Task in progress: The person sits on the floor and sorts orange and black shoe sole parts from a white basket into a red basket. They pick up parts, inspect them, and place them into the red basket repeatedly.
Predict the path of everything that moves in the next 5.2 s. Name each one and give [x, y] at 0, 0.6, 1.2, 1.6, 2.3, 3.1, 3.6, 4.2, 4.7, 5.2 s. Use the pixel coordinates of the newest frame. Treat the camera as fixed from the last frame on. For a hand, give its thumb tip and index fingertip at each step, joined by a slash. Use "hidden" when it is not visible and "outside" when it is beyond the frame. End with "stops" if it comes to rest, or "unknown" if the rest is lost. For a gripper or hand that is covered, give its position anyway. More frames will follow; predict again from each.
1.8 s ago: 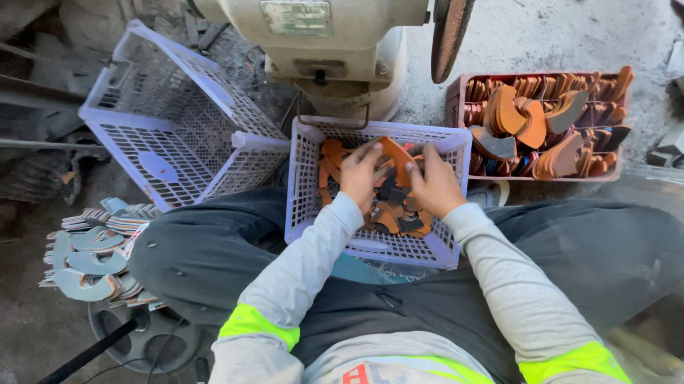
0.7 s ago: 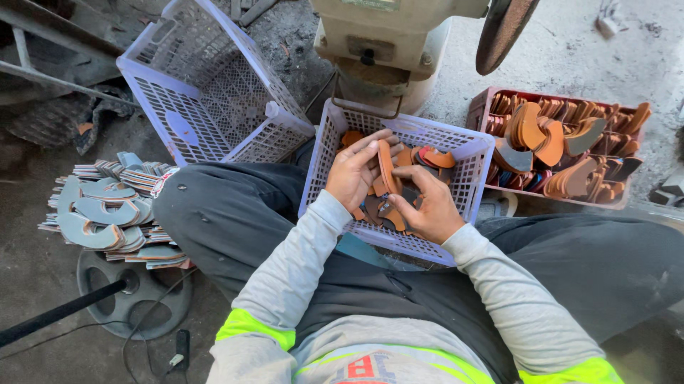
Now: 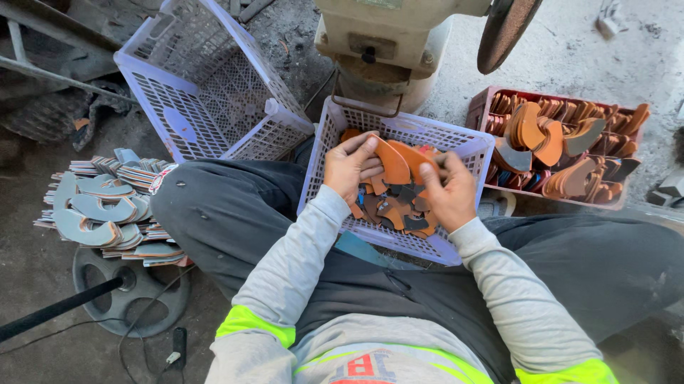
stack of curved orange sole pieces: [402, 162] [396, 160] [390, 170] [394, 169] [388, 172] [399, 181] [605, 122] [553, 145] [556, 141] [556, 141]
left hand: [371, 140]/[375, 134] [381, 143]/[388, 135] [384, 141]/[394, 139] [374, 129]/[394, 136] [382, 140]/[387, 138] [395, 158]/[393, 153] [396, 163]/[399, 162] [371, 153]/[371, 153] [351, 164]/[348, 167] [391, 166]/[399, 147]
right hand: [423, 165]/[428, 166] [398, 177]/[401, 155] [389, 197]/[392, 177] [391, 198]/[391, 183] [387, 204]/[395, 191] [395, 188]/[406, 174] [605, 119]/[618, 116] [560, 137]/[574, 134] [581, 108]/[593, 97] [442, 201]/[449, 185]

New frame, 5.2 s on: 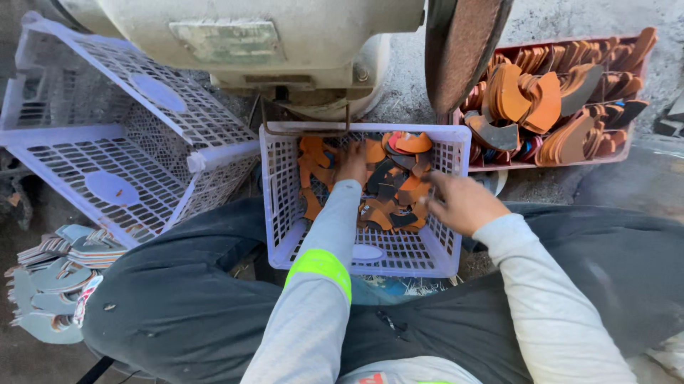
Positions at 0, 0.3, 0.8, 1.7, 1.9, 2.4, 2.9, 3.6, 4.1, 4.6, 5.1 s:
stack of curved orange sole pieces: hidden hidden [411, 194] [408, 160] [392, 161] [362, 200] [360, 197] [365, 192] [398, 175] [406, 191] [419, 188]
left hand: [364, 156]/[368, 131] [379, 210]/[376, 201] [398, 167]/[400, 185] [372, 172]/[373, 154] [384, 182]/[382, 162] [347, 175]/[348, 153] [340, 182]/[358, 159] [350, 172]/[359, 154] [326, 164]/[322, 162] [382, 174]/[391, 163] [356, 175]/[361, 167]
right hand: [426, 200]/[430, 176] [434, 179]/[433, 164] [419, 213]/[426, 200] [416, 159]/[419, 149] [403, 166]/[398, 150] [365, 228]/[361, 200] [363, 232]/[366, 194] [378, 216]/[379, 189] [399, 193]/[408, 172] [412, 209]/[418, 188] [423, 202]/[430, 178]

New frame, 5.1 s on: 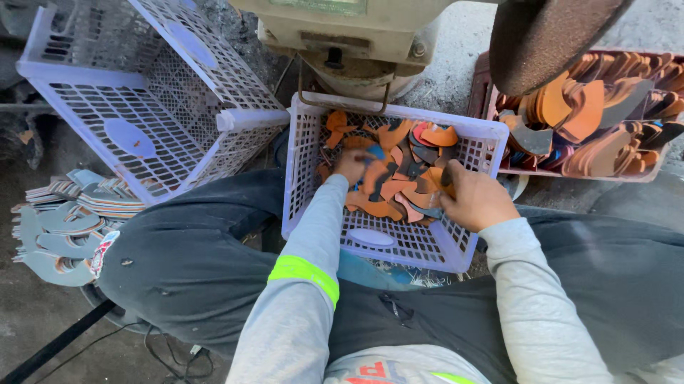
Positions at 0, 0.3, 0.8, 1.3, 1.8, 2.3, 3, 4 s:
stack of curved orange sole pieces: [440, 181] [444, 179] [441, 176] [460, 153] [442, 163] [422, 135] [386, 174] [382, 169]
left hand: [374, 161]/[380, 154] [377, 152]/[382, 139] [387, 160]/[382, 154] [430, 184]/[441, 177] [406, 137]/[382, 121] [410, 153]/[415, 135] [375, 149]/[379, 129] [373, 143]/[378, 133]
right hand: [442, 196]/[452, 173] [444, 194]/[455, 173] [436, 198]/[442, 165] [459, 158]/[461, 154] [457, 153]/[441, 152] [419, 150]/[431, 140] [393, 193]/[387, 171] [387, 193]/[390, 171]

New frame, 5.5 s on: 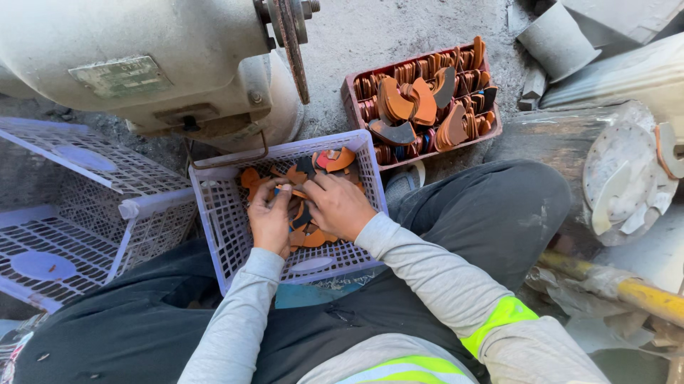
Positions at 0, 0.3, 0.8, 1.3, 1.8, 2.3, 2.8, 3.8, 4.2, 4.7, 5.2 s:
stack of curved orange sole pieces: [296, 192] [313, 169] [426, 99] [429, 100] [423, 101] stops
bunch of orange sole pieces: hidden hidden hidden hidden hidden hidden hidden [331, 181] [321, 173] [316, 166] [350, 172]
left hand: [287, 187]/[287, 182] [289, 185]/[286, 176] [292, 191]/[295, 184] [259, 178]/[261, 176] [303, 217]/[298, 204] [311, 197]/[304, 192] [321, 202]/[317, 210] [329, 186]/[323, 184] [313, 180]/[309, 173] [290, 206]/[286, 195] [347, 184]/[337, 178]
right hand: [311, 206]/[308, 191] [329, 176]/[332, 164] [430, 94]/[438, 90] [436, 85]/[441, 79] [368, 214]/[364, 192] [348, 205]/[349, 181] [347, 201]/[346, 179] [353, 182]/[350, 163] [336, 174]/[337, 168] [327, 158]/[328, 163] [345, 156]/[338, 145]

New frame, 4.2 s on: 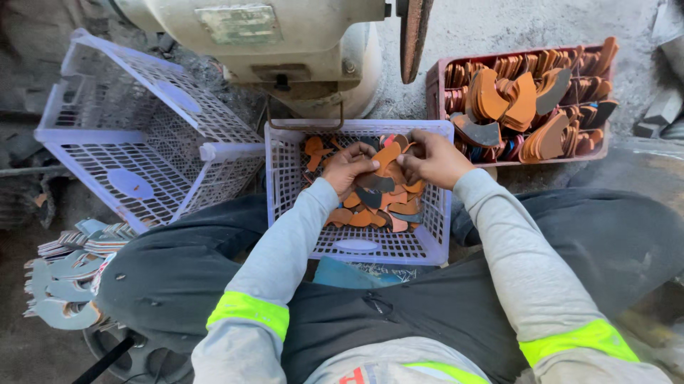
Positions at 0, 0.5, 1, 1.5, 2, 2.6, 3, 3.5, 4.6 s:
bunch of orange sole pieces: [387, 157] [386, 148] [419, 162] [435, 139] [396, 155] [363, 173] [360, 171] [389, 170] [376, 158]
left hand: [377, 162]/[375, 154] [347, 182]/[346, 170] [408, 173]/[399, 164] [417, 164]/[388, 156] [383, 150]/[390, 146] [347, 160]/[349, 145] [344, 158]/[347, 142] [327, 163]/[330, 156] [362, 163]/[355, 132]
right hand: [402, 161]/[405, 155] [399, 143]/[398, 148] [418, 145]/[413, 131] [441, 132]/[425, 135] [399, 160]/[400, 136] [372, 203]/[361, 172] [371, 206]/[356, 164] [409, 169]/[398, 153] [393, 156]/[391, 129]

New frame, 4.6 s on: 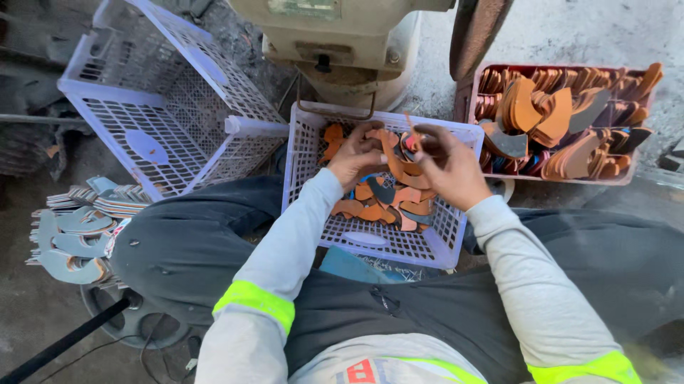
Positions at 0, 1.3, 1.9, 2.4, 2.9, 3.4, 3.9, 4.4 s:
bunch of orange sole pieces: [398, 155] [388, 175] [413, 142] [414, 142] [428, 143] [418, 131] stops
left hand: [383, 158]/[379, 125] [381, 142]/[386, 134] [377, 213]/[387, 188] [373, 215]/[391, 194] [358, 202]/[362, 183] [363, 197]/[364, 180] [422, 184]/[423, 172] [343, 166]/[343, 148]
right hand: [418, 154]/[420, 127] [396, 191]/[392, 160] [417, 170]/[423, 147] [416, 171]/[424, 149] [423, 168]/[436, 146] [413, 191]/[420, 172] [435, 162]/[440, 158] [435, 158]/[441, 147]

